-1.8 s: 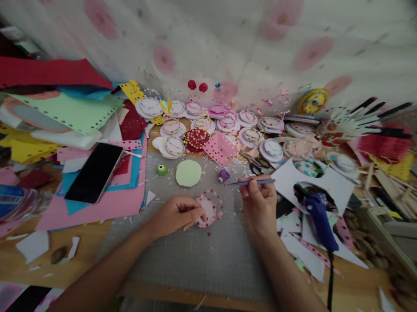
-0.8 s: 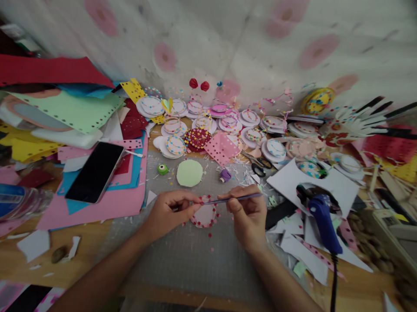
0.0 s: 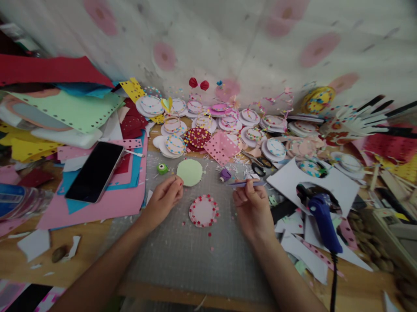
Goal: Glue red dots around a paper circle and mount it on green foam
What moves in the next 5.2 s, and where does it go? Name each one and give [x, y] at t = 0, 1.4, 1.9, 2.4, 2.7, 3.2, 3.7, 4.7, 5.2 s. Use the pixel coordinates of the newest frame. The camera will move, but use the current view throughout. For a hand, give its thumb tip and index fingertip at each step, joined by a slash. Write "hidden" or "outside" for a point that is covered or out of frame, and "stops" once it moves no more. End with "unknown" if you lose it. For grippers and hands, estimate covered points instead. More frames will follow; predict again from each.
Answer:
white paper circle with red dots: [204, 211] [204, 211] [204, 211] [204, 211] [204, 211] [204, 211] [204, 212] [188, 223] [189, 227]
purple tweezers: [248, 184] [235, 197] [230, 198] [231, 198] [248, 184] [252, 185] [256, 186] [252, 185] [256, 186]
left hand: [182, 180]/[178, 194] [195, 205]/[200, 202] [194, 206]/[198, 206] [195, 207]/[198, 208] [179, 191]/[186, 194] [183, 236]/[196, 219] [195, 236]/[205, 209] [177, 220]/[193, 211] [181, 199]/[182, 196]
right hand: [248, 181]/[250, 186] [232, 195]/[237, 197] [229, 197]/[234, 197] [229, 196]/[234, 196] [246, 183]/[248, 187] [252, 182]/[253, 188] [256, 184]/[256, 187] stops

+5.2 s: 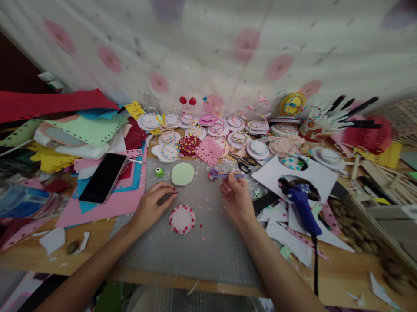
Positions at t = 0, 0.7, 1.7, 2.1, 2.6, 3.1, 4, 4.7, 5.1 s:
white paper circle with red dots: [182, 219] [185, 219] [201, 204] stops
purple tweezers: [231, 177] [229, 177] [187, 256] [159, 243] [176, 230] [171, 219] [174, 234] [176, 238] [172, 252]
blue hot glue gun: [303, 207] [303, 207] [303, 207] [299, 205] [304, 197] [293, 209] [259, 243] [264, 249] [303, 221]
left hand: [174, 195]/[176, 193] [177, 228]/[180, 209] [190, 230]/[196, 255] [163, 220]/[162, 240] [180, 208]/[177, 229] [182, 212]/[179, 237] [185, 227]/[179, 252] [187, 232]/[181, 257] [188, 224]/[184, 255]

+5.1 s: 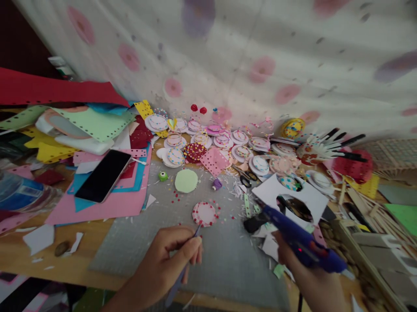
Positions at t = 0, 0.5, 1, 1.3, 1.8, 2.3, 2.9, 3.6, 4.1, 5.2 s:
white paper circle with red dots: [204, 214] [204, 214] [204, 214] [204, 214] [204, 214] [204, 214] [204, 214] [198, 222] stops
purple tweezers: [184, 264] [186, 245] [228, 206] [245, 191] [231, 193] [232, 194] [233, 195] [225, 193] stops
blue hot glue gun: [301, 241] [298, 222] stops
left hand: [201, 237]/[193, 267] [196, 217]/[201, 239] [218, 200]/[222, 222] [195, 188]/[194, 201] [200, 204]/[199, 212] [201, 206]/[199, 214] [201, 205]/[198, 213] [198, 206]/[191, 215] stops
right hand: [277, 238]/[285, 248] [286, 227]/[304, 216] unknown

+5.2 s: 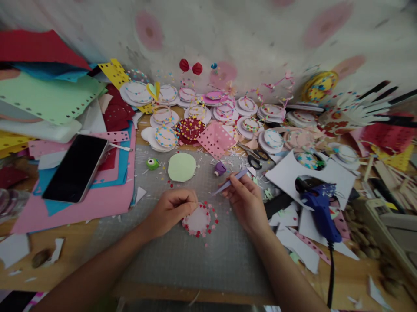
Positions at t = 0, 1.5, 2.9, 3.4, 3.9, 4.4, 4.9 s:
white paper circle with red dots: [197, 218] [200, 206] [207, 195] stops
purple tweezers: [231, 182] [229, 186] [237, 198] [236, 199] [244, 191] [250, 187] [255, 186]
left hand: [196, 205]/[187, 216] [196, 197]/[190, 209] [197, 204]/[202, 206] [200, 205]/[204, 208] [188, 194]/[196, 192] [189, 235]/[196, 215] [187, 231]/[194, 212]
right hand: [231, 177]/[229, 180] [226, 187]/[222, 191] [239, 197]/[236, 196] [238, 197]/[234, 196] [245, 189]/[243, 188] [249, 187]/[247, 187] [252, 187]/[249, 185]

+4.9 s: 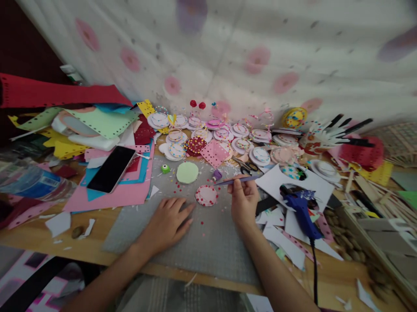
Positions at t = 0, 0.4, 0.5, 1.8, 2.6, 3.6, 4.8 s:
purple tweezers: [238, 179] [239, 179] [239, 179] [209, 238] [160, 239] [185, 190] [187, 201]
blue hot glue gun: [302, 211] [302, 211] [302, 211] [302, 211] [298, 201] hidden [240, 224]
left hand: [190, 218]/[196, 205] [166, 196]/[164, 187] [178, 203]/[183, 192] [196, 213]/[214, 227] [170, 204]/[171, 222] [192, 185]/[190, 197] [197, 198]/[191, 210]
right hand: [236, 179]/[236, 180] [237, 178]/[237, 179] [238, 178]/[238, 179] [213, 239]/[203, 240] [293, 207]/[311, 207] unknown

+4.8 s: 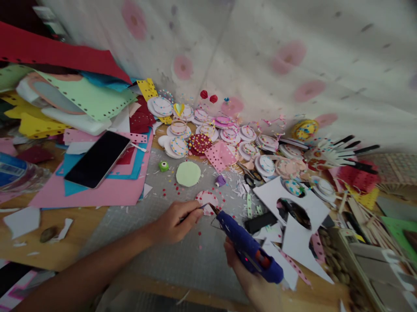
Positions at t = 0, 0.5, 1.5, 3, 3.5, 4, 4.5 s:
purple tweezers: [190, 213] [191, 213] [191, 213] [190, 212] [190, 212] [184, 225] [177, 259]
blue hot glue gun: [246, 245] [246, 244] [244, 244] [245, 244] [245, 244] [317, 237] [309, 244]
left hand: [202, 211]/[194, 225] [202, 210]/[193, 224] [202, 211]/[193, 224] [202, 211]/[193, 223] [202, 210]/[193, 224] [199, 202]/[192, 219] [197, 219]/[197, 247]
right hand: [228, 240]/[232, 256] [228, 241]/[232, 256] [228, 241]/[232, 255] [229, 239]/[231, 257] [228, 241]/[233, 256] [293, 244]/[303, 236] [299, 247]/[319, 239]

